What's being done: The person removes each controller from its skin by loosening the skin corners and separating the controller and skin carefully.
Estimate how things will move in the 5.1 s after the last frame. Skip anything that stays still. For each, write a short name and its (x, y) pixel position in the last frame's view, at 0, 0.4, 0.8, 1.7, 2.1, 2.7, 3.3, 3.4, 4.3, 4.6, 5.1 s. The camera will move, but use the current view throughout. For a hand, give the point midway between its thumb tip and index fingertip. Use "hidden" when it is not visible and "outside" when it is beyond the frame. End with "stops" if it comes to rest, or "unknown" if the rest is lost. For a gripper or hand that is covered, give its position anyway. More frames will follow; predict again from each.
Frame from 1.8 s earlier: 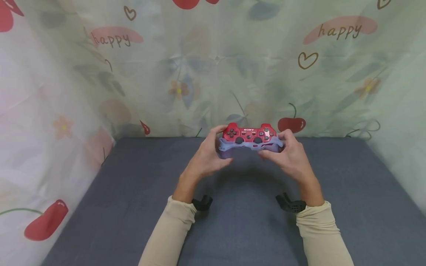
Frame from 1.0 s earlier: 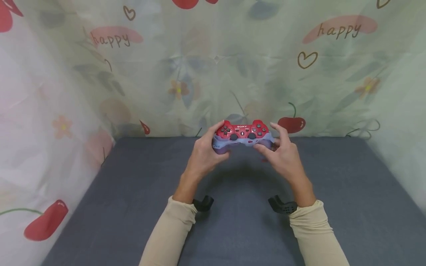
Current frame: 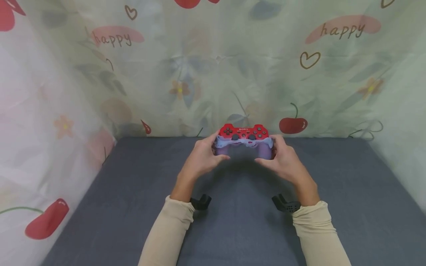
red game controller: (244, 134) (244, 143) (244, 148) (240, 156) (240, 154) (241, 149) (240, 154) stops
light blue silicone controller skin: (244, 143) (244, 150) (244, 154) (240, 162) (240, 160) (241, 155) (240, 160) (239, 161) stops
left hand: (226, 143) (224, 161) (221, 164) (220, 169) (223, 167) (225, 155) (221, 166) stops
right hand: (261, 150) (263, 161) (263, 167) (258, 173) (256, 169) (256, 160) (256, 170) (256, 172) (256, 174) (253, 168) (252, 169)

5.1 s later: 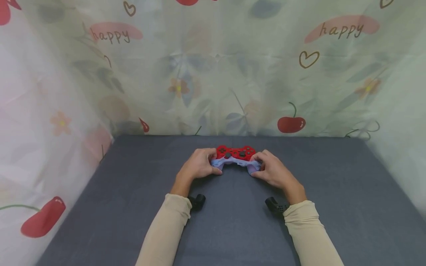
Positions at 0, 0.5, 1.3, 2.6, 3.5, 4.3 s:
red game controller: (236, 154) (236, 154) (242, 147) (236, 152) (237, 150) (233, 151)
left hand: (218, 166) (218, 166) (227, 164) (219, 165) (218, 158) (222, 161)

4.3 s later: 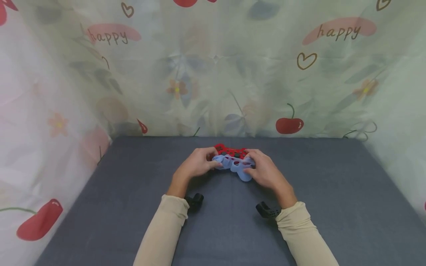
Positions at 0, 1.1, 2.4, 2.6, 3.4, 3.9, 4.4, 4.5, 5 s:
light blue silicone controller skin: (233, 163) (228, 164) (223, 167) (223, 167) (223, 171) (224, 172) (223, 171) (222, 171) (218, 168)
left hand: (220, 162) (218, 153) (216, 155) (216, 153) (220, 150) (222, 153) (227, 153) (226, 154) (217, 156)
right hand: (243, 166) (235, 167) (229, 174) (229, 178) (233, 183) (234, 183) (233, 183) (233, 183) (233, 180)

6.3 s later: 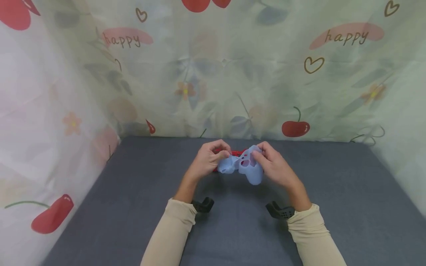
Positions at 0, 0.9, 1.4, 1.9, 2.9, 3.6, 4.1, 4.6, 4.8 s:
light blue silicone controller skin: (242, 163) (249, 158) (248, 157) stops
right hand: (252, 153) (259, 148) (257, 148) (256, 149) (263, 144) (260, 145) (258, 147) (252, 151) (255, 149)

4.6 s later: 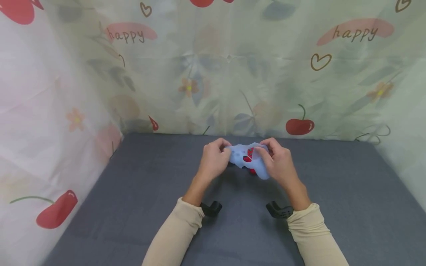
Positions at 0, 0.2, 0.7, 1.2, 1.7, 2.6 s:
light blue silicone controller skin: (248, 156) (250, 155) (249, 159) (244, 159) (242, 166) (236, 186)
left hand: (229, 148) (232, 148) (232, 154) (234, 152) (231, 155) (224, 173)
right hand: (257, 149) (260, 147) (263, 146) (261, 153) (257, 158) (248, 177)

